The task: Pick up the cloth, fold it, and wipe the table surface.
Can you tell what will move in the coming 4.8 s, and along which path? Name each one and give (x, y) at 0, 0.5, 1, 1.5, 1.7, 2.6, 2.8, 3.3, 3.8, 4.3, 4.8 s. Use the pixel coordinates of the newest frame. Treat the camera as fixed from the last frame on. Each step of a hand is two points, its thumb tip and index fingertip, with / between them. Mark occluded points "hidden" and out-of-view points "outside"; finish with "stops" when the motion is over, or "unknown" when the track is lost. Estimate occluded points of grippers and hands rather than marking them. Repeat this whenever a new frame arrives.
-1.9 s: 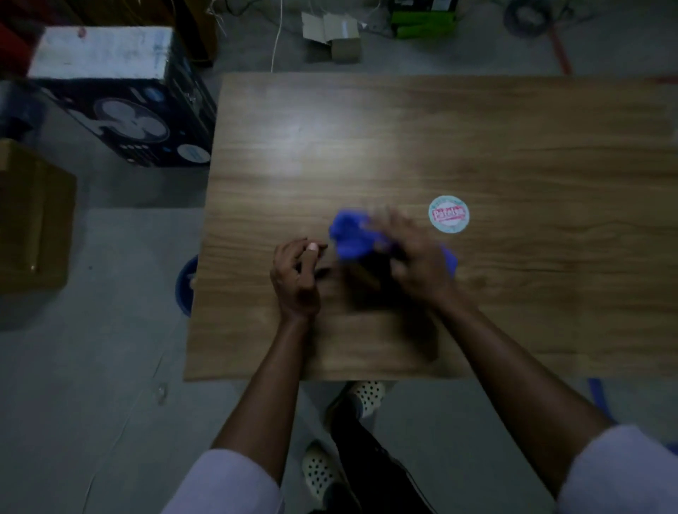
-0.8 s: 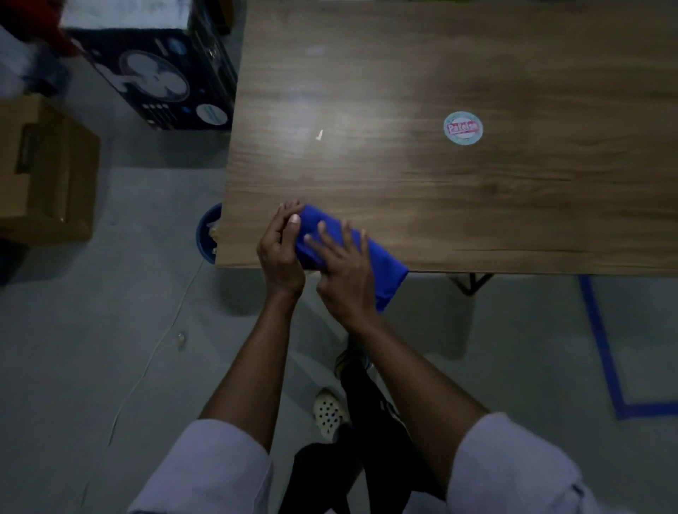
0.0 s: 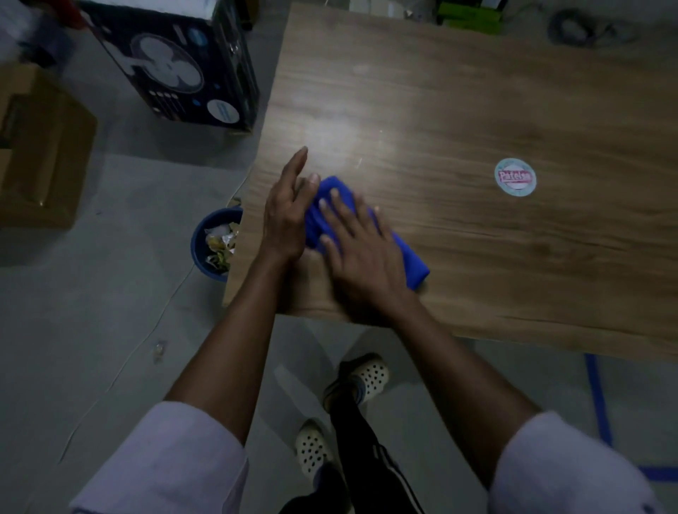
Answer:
blue folded cloth: (362, 233) (352, 219) (385, 122) (388, 113) (399, 66) (377, 103) (436, 96) (410, 87) (400, 113) (365, 153) (345, 193)
left hand: (316, 178)/(307, 153) (307, 130)/(296, 115) (323, 113)/(309, 98) (343, 69)/(334, 65) (347, 60)/(342, 55) (349, 46)/(329, 41) (355, 50)/(336, 39) (354, 43)/(333, 35) (346, 48)/(325, 37) (331, 131)/(301, 112) (333, 210)/(298, 177)
right hand: (328, 238)/(329, 202) (317, 229)/(310, 200) (357, 118)/(365, 91) (366, 120)/(363, 89) (380, 59)/(386, 32) (353, 117)/(348, 81) (415, 89)/(423, 66) (387, 88)/(390, 60) (374, 118)/(374, 86) (339, 161)/(337, 124) (318, 205)/(314, 167)

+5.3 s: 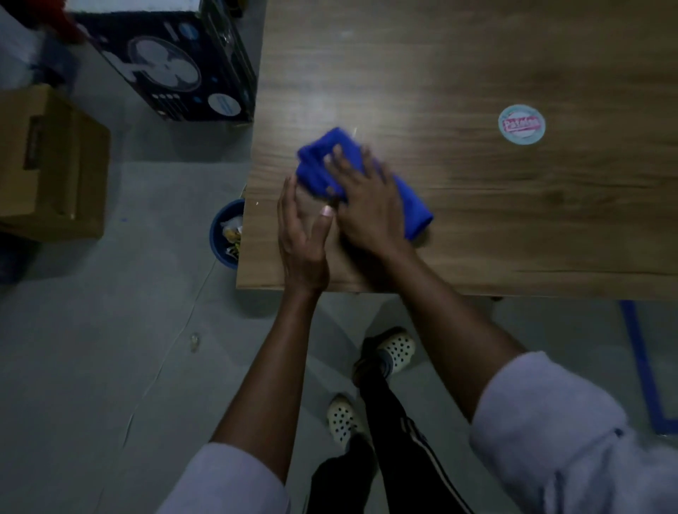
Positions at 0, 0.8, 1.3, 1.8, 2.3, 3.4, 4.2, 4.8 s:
blue folded cloth: (362, 185) (451, 17) (409, 6) outside (382, 36) (384, 100) (368, 202) (365, 254)
left hand: (325, 208)/(296, 180) (350, 29)/(358, 32) outside outside (359, 45)/(361, 37) (354, 110)/(349, 92) (340, 209)/(347, 192) (343, 281)/(344, 236)
right hand: (339, 193)/(334, 157) (449, 0)/outside (399, 39)/(417, 4) (406, 17)/outside (391, 74)/(374, 37) (394, 131)/(380, 105) (394, 229)/(374, 186) (375, 302)/(361, 248)

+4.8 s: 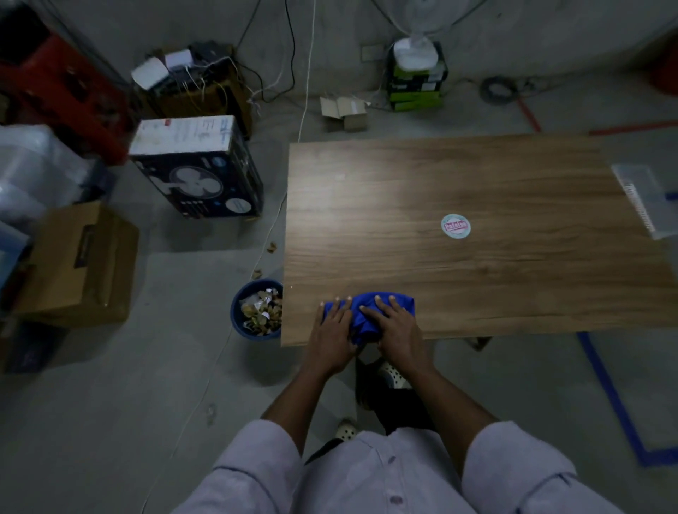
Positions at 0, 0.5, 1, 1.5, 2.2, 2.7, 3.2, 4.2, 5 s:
blue folded cloth: (368, 316) (372, 371) (357, 275) (365, 299) (351, 287) (352, 285) (347, 282) (318, 243) (350, 206)
left hand: (355, 335)/(353, 305) (351, 378)/(353, 366) (319, 267)/(329, 293) (295, 314)/(282, 294) (276, 298)/(283, 313) (275, 297)/(276, 303) (284, 299)/(283, 300) (284, 222)/(285, 236) (305, 204)/(292, 195)
right hand: (377, 348)/(364, 312) (383, 387)/(365, 359) (365, 304)/(373, 276) (353, 310)/(350, 283) (337, 288)/(343, 266) (338, 286)/(344, 264) (335, 288)/(338, 265) (303, 256)/(306, 230) (340, 209)/(344, 191)

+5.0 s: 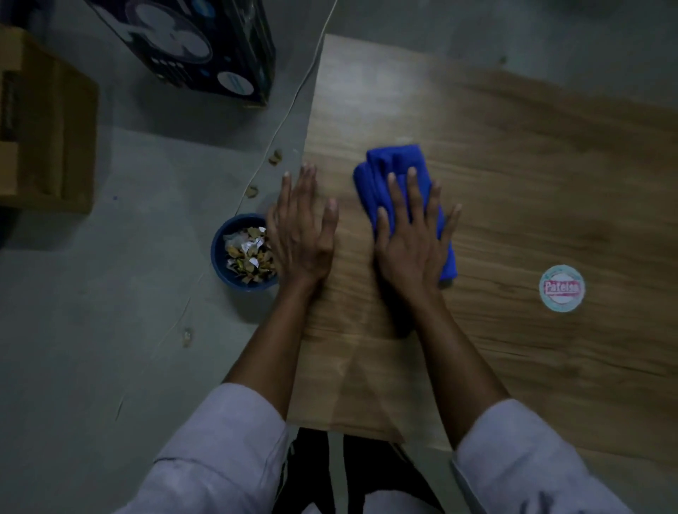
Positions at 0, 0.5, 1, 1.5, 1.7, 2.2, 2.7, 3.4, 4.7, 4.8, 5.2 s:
blue folded cloth: (405, 213) (400, 176) (357, 155) (351, 80) (399, 131) (361, 81) (403, 83) (378, 99) (366, 98) (354, 156) (346, 135)
left hand: (329, 201)/(309, 169) (332, 195)/(300, 164) (323, 206)/(307, 168) (327, 208)/(308, 168) (331, 208)/(313, 167) (328, 208)/(309, 167) (328, 208)/(310, 167) (329, 209)/(310, 166) (315, 138)/(292, 114) (322, 150)/(294, 135) (340, 151)/(305, 126)
right hand: (386, 214)/(403, 180) (382, 180)/(393, 144) (338, 167)/(348, 125) (329, 82)/(345, 44) (378, 138)/(390, 100) (334, 87)/(347, 49) (381, 80)/(409, 49) (361, 105)/(364, 71) (350, 117)/(352, 82) (340, 185)/(327, 149) (340, 159)/(337, 118)

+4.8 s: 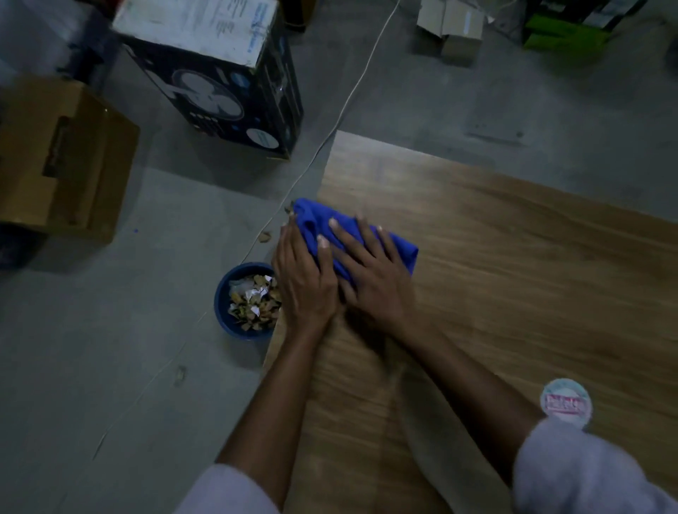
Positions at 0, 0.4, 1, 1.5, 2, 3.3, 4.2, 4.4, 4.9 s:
blue folded cloth: (353, 244) (347, 223) (319, 290) (315, 337) (313, 361) (290, 511) (347, 454) (416, 342) (460, 248)
left hand: (321, 239)/(297, 219) (337, 246)/(307, 215) (312, 317)/(281, 285) (294, 355)/(271, 316) (271, 425)/(246, 370) (235, 495)/(212, 433) (327, 443)/(340, 412) (382, 343)/(395, 312) (431, 227)/(453, 206)
right hand: (337, 271)/(327, 235) (339, 246)/(340, 207) (309, 320)/(303, 279) (297, 366)/(306, 323) (292, 385)/(309, 343) outside/(275, 497) (321, 503)/(362, 430) (426, 388)/(435, 316) (424, 244)/(465, 222)

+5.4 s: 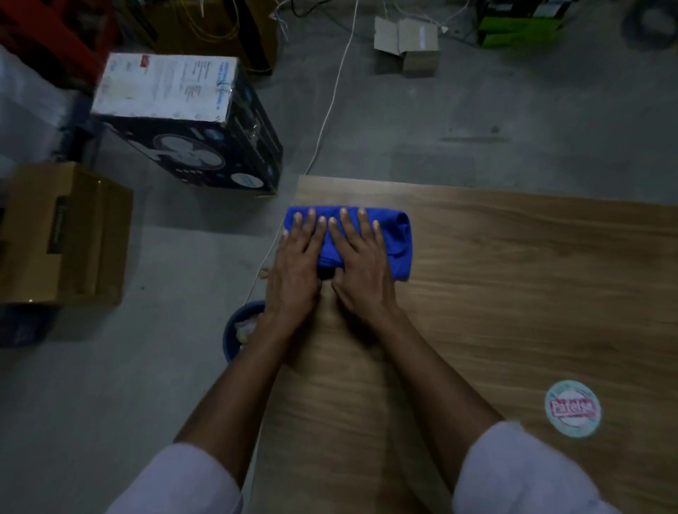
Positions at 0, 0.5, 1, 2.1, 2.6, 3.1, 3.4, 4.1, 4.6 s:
blue folded cloth: (349, 242) (368, 227) (346, 329) (328, 462) (331, 492) outside outside outside outside
left hand: (311, 267)/(318, 225) (331, 260)/(347, 201) (303, 352)/(328, 300) (284, 468)/(311, 417) outside/(303, 465) outside/(296, 491) outside outside outside
right hand: (345, 268)/(336, 220) (378, 260)/(367, 209) (356, 374)/(344, 314) (354, 507)/(343, 443) outside/(334, 474) outside/(340, 493) outside outside outside

